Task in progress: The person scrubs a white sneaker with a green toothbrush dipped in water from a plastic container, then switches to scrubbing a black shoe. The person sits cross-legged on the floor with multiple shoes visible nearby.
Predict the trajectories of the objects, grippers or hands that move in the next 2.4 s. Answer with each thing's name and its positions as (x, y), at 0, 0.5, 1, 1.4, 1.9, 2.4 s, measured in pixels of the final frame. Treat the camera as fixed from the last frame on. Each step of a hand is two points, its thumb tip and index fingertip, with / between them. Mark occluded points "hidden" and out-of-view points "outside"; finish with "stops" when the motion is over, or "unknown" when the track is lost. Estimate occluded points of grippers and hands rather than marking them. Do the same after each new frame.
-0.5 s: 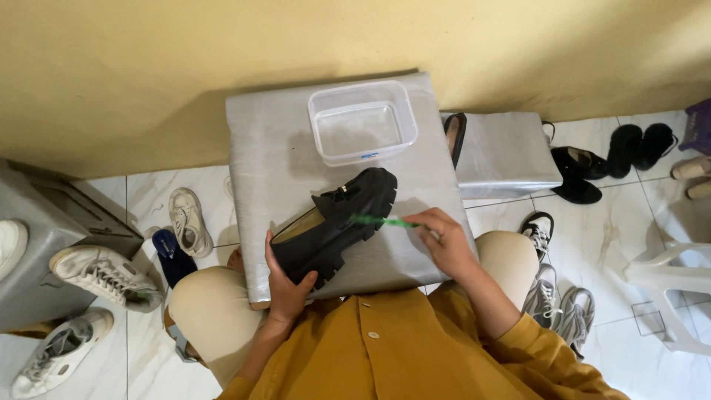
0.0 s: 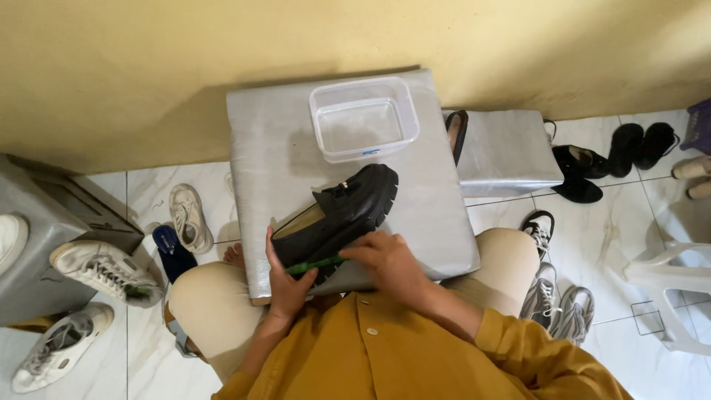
green toothbrush: (322, 263) (347, 239) (304, 244) (309, 234) (313, 263) (362, 236)
right hand: (366, 253)/(342, 254) (388, 238)/(370, 235) (345, 236)/(326, 239) (356, 229)/(337, 229) (353, 252)/(336, 254) (402, 236)/(386, 233)

